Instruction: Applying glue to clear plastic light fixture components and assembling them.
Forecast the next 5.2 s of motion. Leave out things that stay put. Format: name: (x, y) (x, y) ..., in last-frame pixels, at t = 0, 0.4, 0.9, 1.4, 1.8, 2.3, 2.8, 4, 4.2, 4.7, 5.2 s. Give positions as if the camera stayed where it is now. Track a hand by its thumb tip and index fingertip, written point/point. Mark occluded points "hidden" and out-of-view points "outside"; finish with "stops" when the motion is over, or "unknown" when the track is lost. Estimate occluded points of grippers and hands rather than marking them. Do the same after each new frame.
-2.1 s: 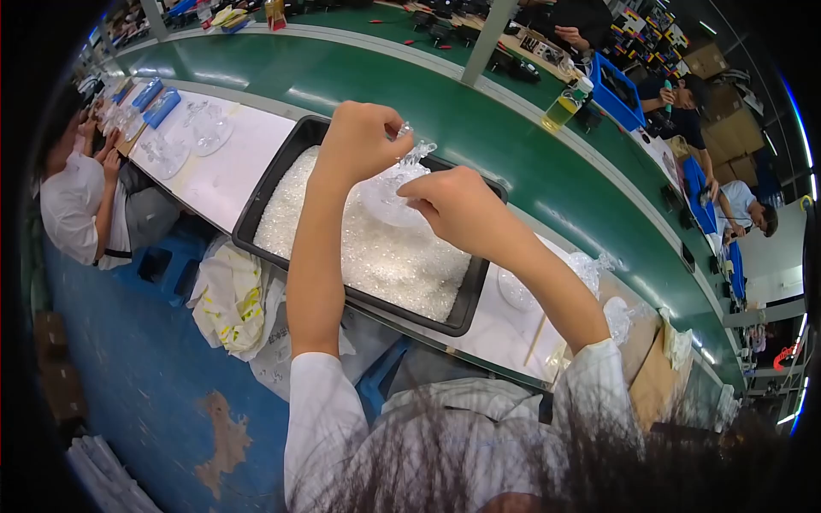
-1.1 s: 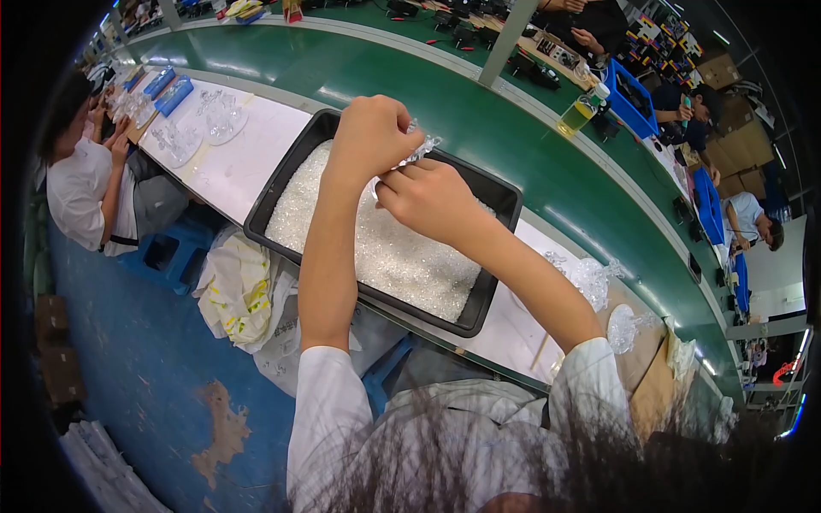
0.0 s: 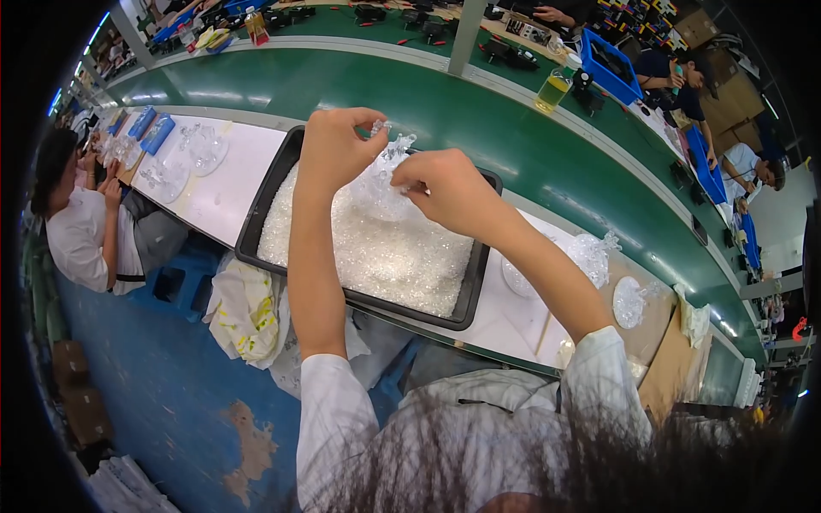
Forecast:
left hand: (382, 131)/(380, 118) (382, 130)/(378, 119) (376, 130)/(373, 119) (362, 126)/(357, 118) (351, 119)/(346, 112) (359, 127)/(356, 117) (371, 135)/(369, 126) (371, 148)/(374, 139) (376, 153)/(381, 141) (382, 164)/(387, 150) (378, 155)/(377, 144)
right hand: (406, 191)/(397, 181) (425, 164)/(419, 155) (422, 182)/(420, 174) (428, 185)/(427, 168) (424, 263)/(427, 236) (433, 253)/(434, 247) (433, 236)/(436, 206) (438, 267)/(435, 242) (446, 263)/(442, 248) (427, 173)/(423, 164) (434, 272)/(432, 244)

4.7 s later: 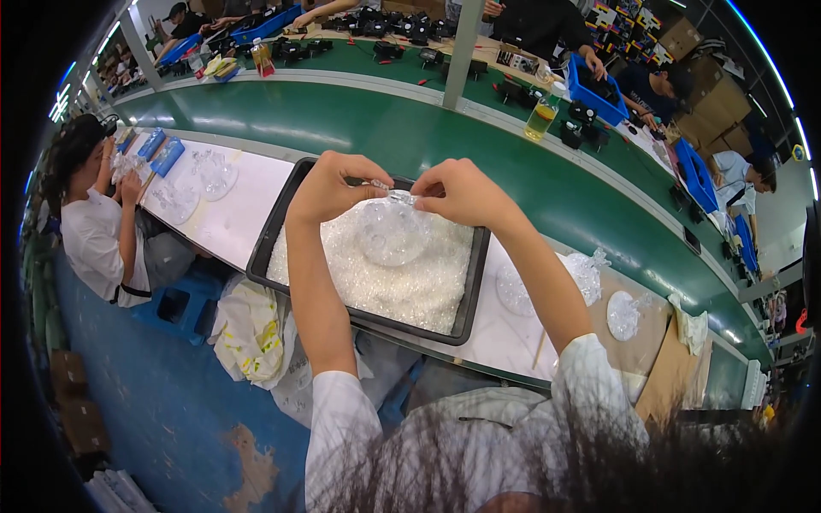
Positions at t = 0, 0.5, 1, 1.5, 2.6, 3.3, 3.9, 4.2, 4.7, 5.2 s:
clear plastic light fixture with round base: (391, 227) (383, 221) (383, 224) (387, 224) (410, 228) (379, 223) (380, 218) (383, 209) (392, 214) (382, 207)
left hand: (383, 193)/(387, 180) (379, 184)/(379, 174) (377, 180)/(378, 171) (378, 175)/(376, 166) (380, 222)/(391, 194) (391, 193)/(380, 182) (388, 175)/(373, 173) (390, 168)/(377, 168) (384, 180)/(374, 176) (394, 170)/(378, 169)
right hand: (424, 201)/(420, 193) (433, 294)/(430, 269) (438, 271)/(432, 260) (416, 226)/(416, 207) (437, 226)/(433, 215) (429, 308)/(425, 281) (417, 225)/(415, 205) (432, 234)/(428, 216) (431, 261)/(437, 247) (420, 297)/(416, 285)

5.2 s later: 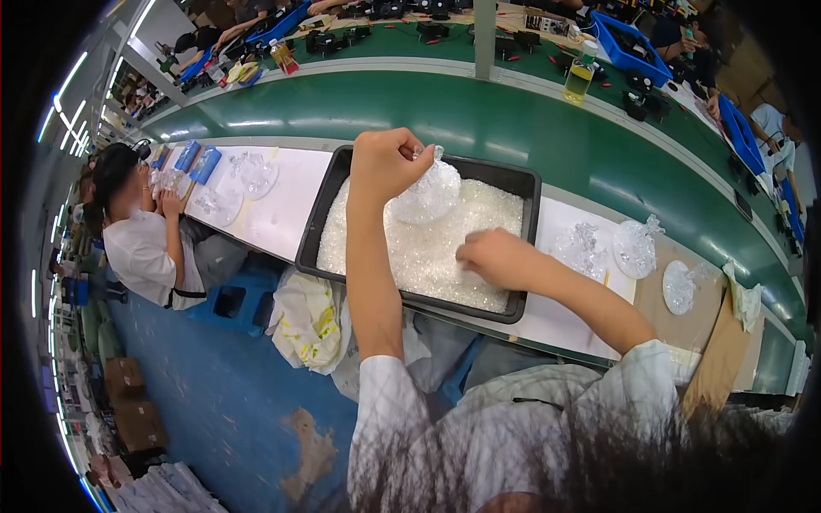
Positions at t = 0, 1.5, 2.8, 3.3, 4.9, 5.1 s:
clear plastic light fixture with round base: (425, 189) (439, 188) (425, 191) (425, 183) (406, 192) (412, 193)
left hand: (431, 149)/(415, 150) (405, 142)/(398, 146) (380, 180)/(382, 192) (375, 180)/(379, 194) (364, 185)/(380, 177) (360, 188)/(377, 178)
right hand: (471, 276)/(467, 264) (473, 218)/(463, 194) (460, 206)/(441, 196) (463, 197)/(446, 180) (440, 185)/(425, 205) (450, 170)/(434, 206)

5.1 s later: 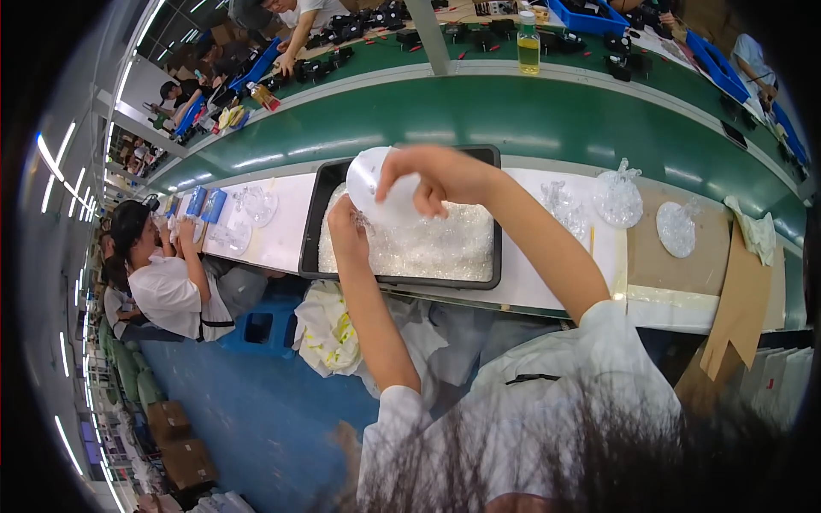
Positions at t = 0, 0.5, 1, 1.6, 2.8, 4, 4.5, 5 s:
clear plastic light fixture with round base: (384, 189) (384, 190) (384, 179) (391, 185) (372, 181) (376, 182) (390, 188) (406, 207)
left hand: (345, 195)/(358, 184) (345, 192)/(360, 185) (347, 191)/(363, 180) (347, 190)/(364, 182) (343, 192)/(358, 181) (343, 194)/(356, 183) (344, 192)/(358, 184) (373, 187)/(365, 194)
right hand: (397, 160)/(394, 193) (404, 131)/(396, 173) (407, 139)/(402, 170) (403, 157)/(395, 170) (392, 191)/(364, 150) (404, 198)/(374, 157) (467, 152)/(453, 129) (450, 201)/(446, 193)

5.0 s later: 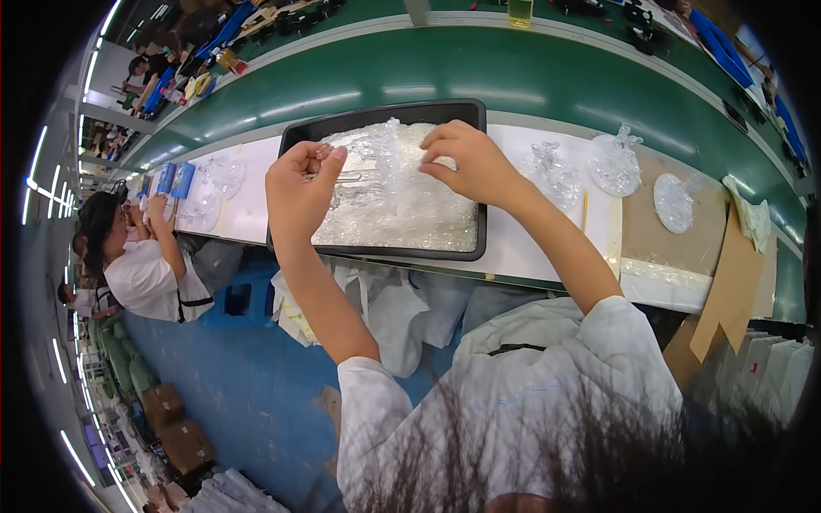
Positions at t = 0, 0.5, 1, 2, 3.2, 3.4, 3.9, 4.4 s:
left hand: (337, 150)/(330, 158) (344, 150)/(329, 156) (350, 168)/(333, 165) (370, 215)/(384, 197) (384, 176)/(349, 152) (389, 177)/(361, 156) (391, 179)/(364, 156) (343, 226)/(314, 204)
right hand: (425, 161)/(422, 152) (426, 166)/(431, 166) (427, 164)/(431, 171) (438, 148)/(410, 159) (444, 234)/(434, 203) (439, 212)/(438, 179) (403, 183)/(380, 160) (435, 188)/(410, 172)

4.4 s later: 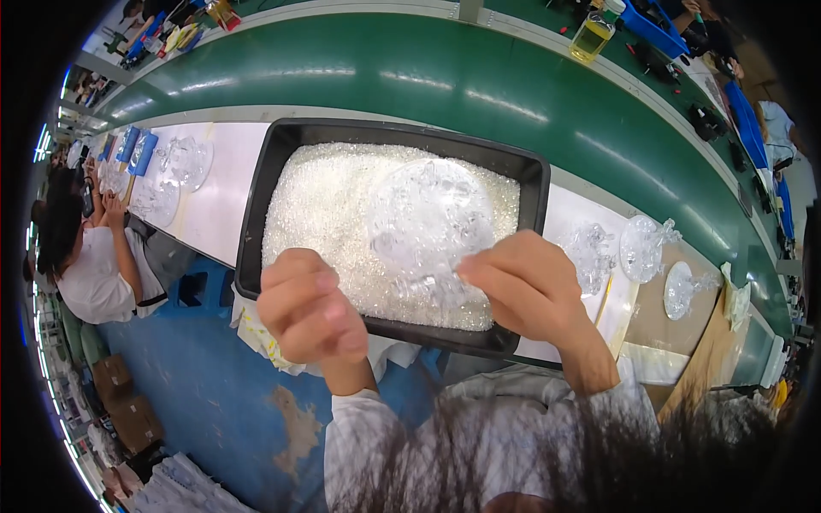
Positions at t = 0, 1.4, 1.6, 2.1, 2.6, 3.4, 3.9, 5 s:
clear plastic light fixture with round base: (431, 224) (387, 205) (405, 210) (404, 204) (396, 203) (403, 203) (398, 204) (433, 219)
left hand: (377, 339)/(337, 306) (355, 226)/(343, 215) (373, 226)/(360, 212) (407, 226)/(387, 213) (394, 210)/(375, 200) (397, 209)/(378, 201) (390, 209)/(371, 202) (421, 276)/(405, 246)
right hand: (489, 279)/(472, 264) (447, 310)/(450, 274) (458, 308)/(453, 276) (473, 299)/(464, 290) (453, 234)/(440, 227) (455, 194)/(452, 186) (473, 213)/(475, 188) (514, 231)/(515, 223)

